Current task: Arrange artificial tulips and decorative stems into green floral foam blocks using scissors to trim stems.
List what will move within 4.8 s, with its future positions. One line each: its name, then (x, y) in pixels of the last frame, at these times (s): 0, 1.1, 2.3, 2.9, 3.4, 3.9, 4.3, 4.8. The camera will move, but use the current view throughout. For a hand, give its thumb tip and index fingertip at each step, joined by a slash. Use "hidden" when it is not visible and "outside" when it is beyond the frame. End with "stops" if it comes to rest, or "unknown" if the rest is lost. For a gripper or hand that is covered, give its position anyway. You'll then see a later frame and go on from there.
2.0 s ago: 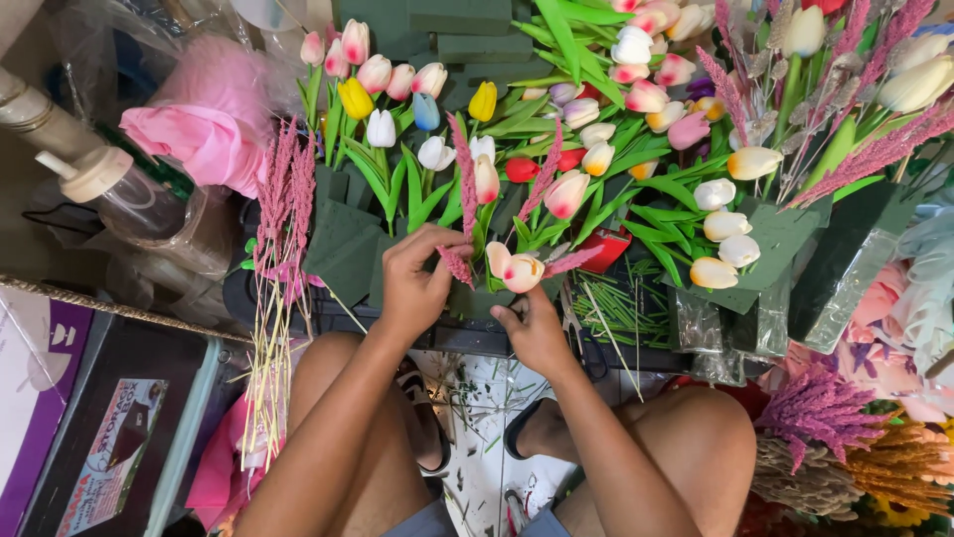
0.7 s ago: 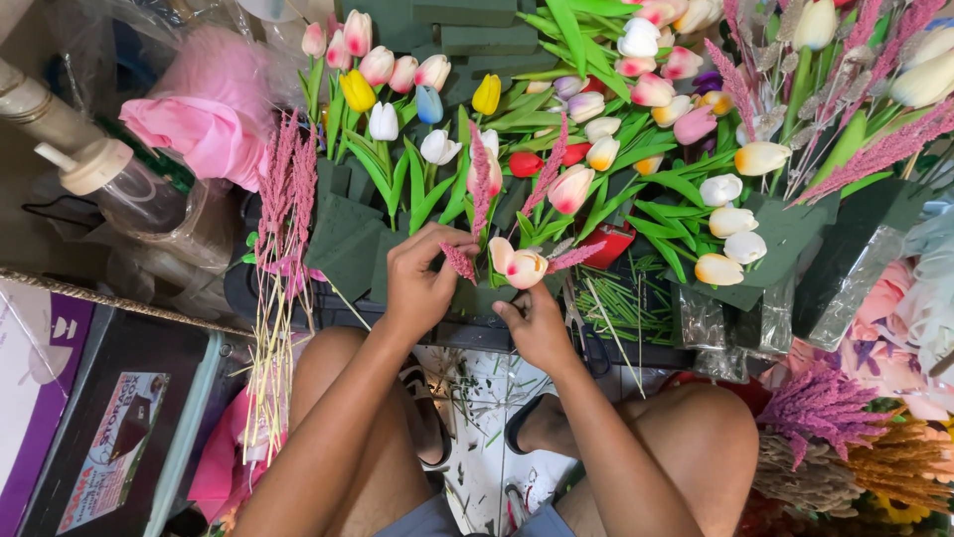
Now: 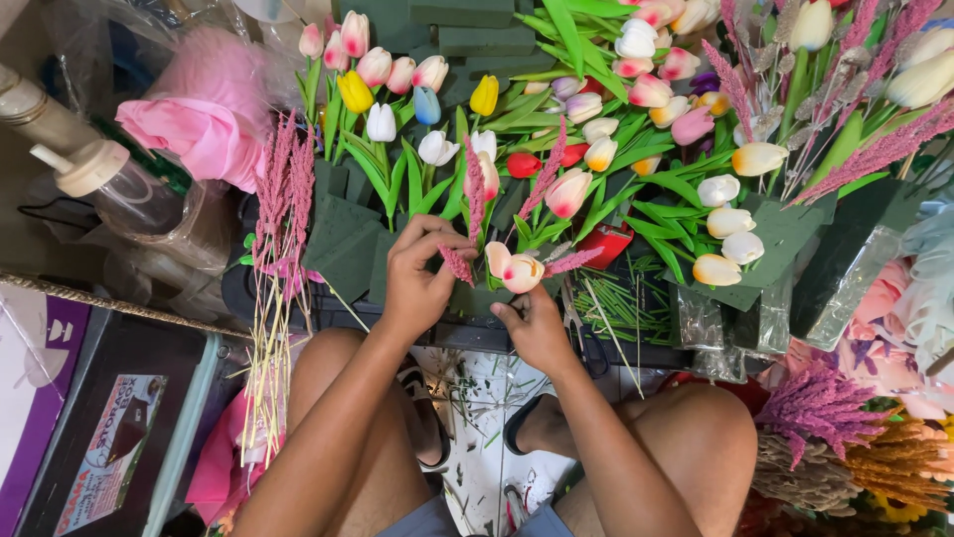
pink decorative grass stem: (475, 194) (486, 199) (482, 212) (480, 218) (481, 216) (466, 211) (472, 208) (460, 212)

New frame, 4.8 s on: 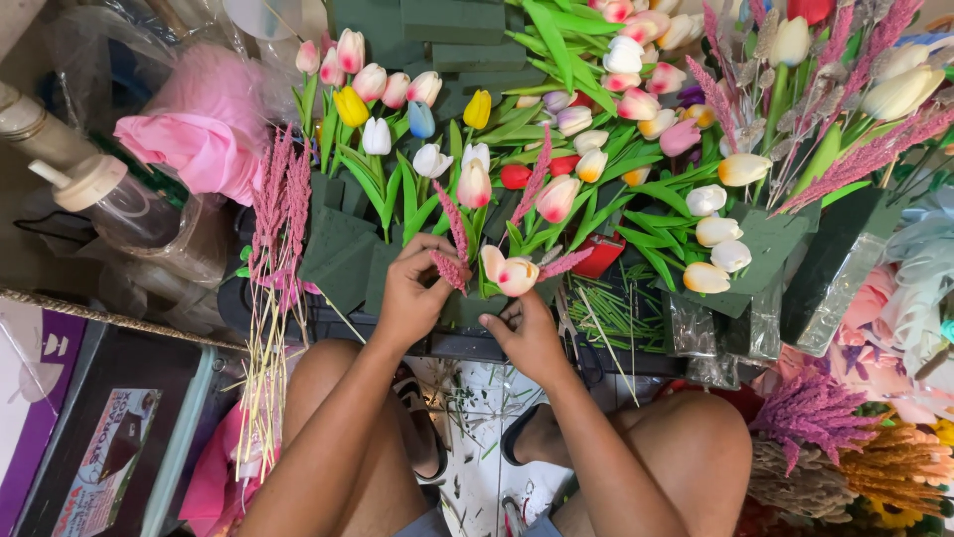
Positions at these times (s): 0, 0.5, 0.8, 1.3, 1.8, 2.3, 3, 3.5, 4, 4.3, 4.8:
pink decorative grass stem: (455, 224) (462, 223) (460, 222) (473, 238) (470, 240) (460, 237) (465, 237) (463, 238) (460, 239) (463, 247) (471, 244)

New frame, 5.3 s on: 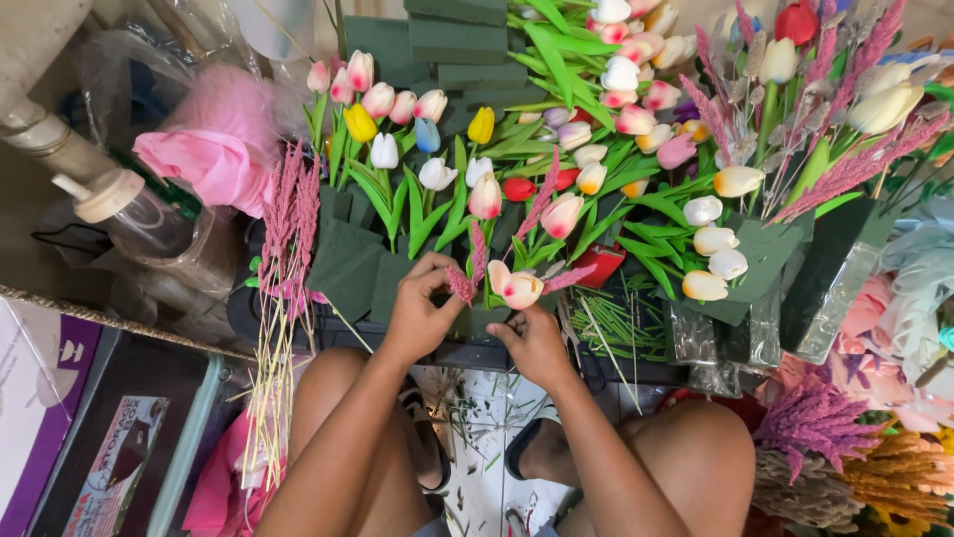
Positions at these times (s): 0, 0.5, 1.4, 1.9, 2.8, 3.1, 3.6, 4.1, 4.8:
pink decorative grass stem: (479, 255) (469, 245) (473, 249) (475, 249) (462, 256) (467, 256) (461, 247) (460, 234) (470, 228)
left hand: (470, 288)/(467, 291) (469, 285)/(466, 286) (471, 287)/(467, 288) (471, 288)/(465, 291) (470, 291)/(464, 289) (457, 290)/(454, 271) (455, 324)/(477, 276) (479, 314)/(477, 284) (485, 317)/(476, 289)
right hand: (498, 330)/(505, 314) (495, 328)/(502, 305) (495, 326)/(501, 307) (496, 324)/(501, 304) (496, 326)/(501, 309) (497, 327)/(504, 315) (503, 320)/(512, 308) (500, 319)/(505, 291) (505, 316)/(516, 276)

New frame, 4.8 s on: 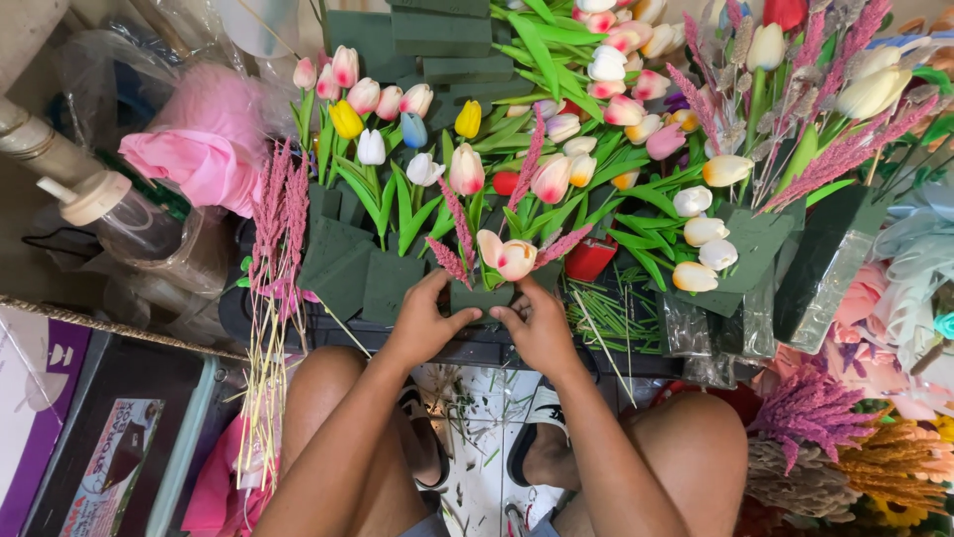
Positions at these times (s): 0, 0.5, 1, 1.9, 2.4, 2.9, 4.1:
pink decorative grass stem: (461, 224) (447, 219) (430, 209) (431, 207) (452, 199) (456, 226) (467, 230)
right hand: (498, 311)/(508, 271) (517, 322)/(524, 290) (506, 315)/(506, 310) (523, 323)/(525, 318) (523, 318)/(525, 307) (524, 318)/(527, 306) (504, 293)/(506, 288)

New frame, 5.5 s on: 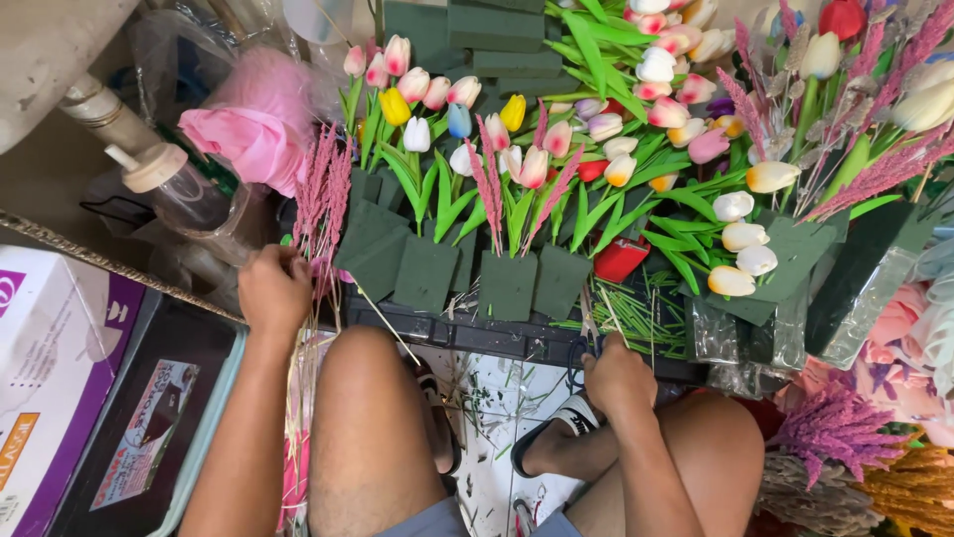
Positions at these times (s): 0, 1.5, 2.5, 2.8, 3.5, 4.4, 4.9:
long pink decorative grass stem: hidden (328, 165) (342, 144) (339, 139) (353, 186) (549, 263) (670, 290)
blue-handled scissors: (589, 331) (378, 348) (367, 362) (365, 355) (599, 344) (593, 311) (593, 311)
left hand: (299, 261)/(293, 256) (320, 223)/(327, 213) (329, 219)/(330, 206) (325, 217)/(327, 204) (386, 259)/(388, 247) (517, 325)/(530, 313) (490, 281)/(467, 246)
right hand: (585, 357)/(607, 352) (412, 361)/(410, 330) (393, 366)/(395, 334) (395, 363)/(389, 333) (592, 373)/(620, 352) (516, 358)/(510, 356) (580, 327)/(577, 324)

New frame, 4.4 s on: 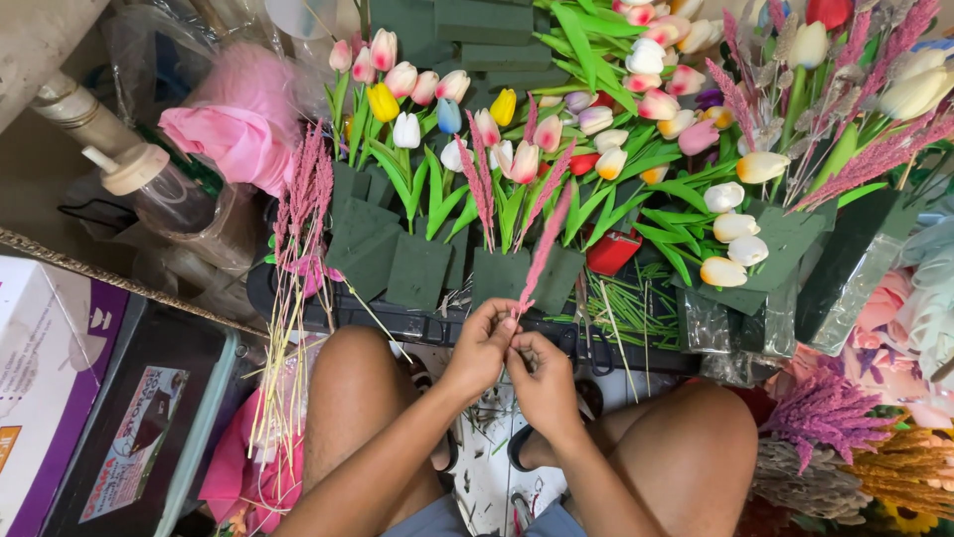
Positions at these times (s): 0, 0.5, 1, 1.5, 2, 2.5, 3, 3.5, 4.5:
green foam block with pink tulips: (499, 277) (501, 281) (507, 284) (508, 295) (505, 301) stops
pink decorative grass stem: (483, 172) (482, 173) (490, 176) (488, 246) (481, 243) (477, 244) (484, 254) (483, 254) (476, 246)
long pink decorative grass stem: (541, 257) (661, 281) (664, 288) (730, 264) (708, 274) (700, 287) (685, 290) (667, 297) (659, 285)
left hand: (510, 319)/(523, 307) (482, 276)/(458, 241) (497, 290)/(473, 250) (495, 308)/(492, 281) stops
right hand: (510, 352)/(503, 351) (573, 320)/(571, 317) (576, 318)/(575, 319) (602, 290)/(602, 291) (591, 292)/(591, 293) (590, 298)/(588, 298) (581, 297)/(578, 296) (573, 300)/(566, 297) (559, 300)/(554, 298)

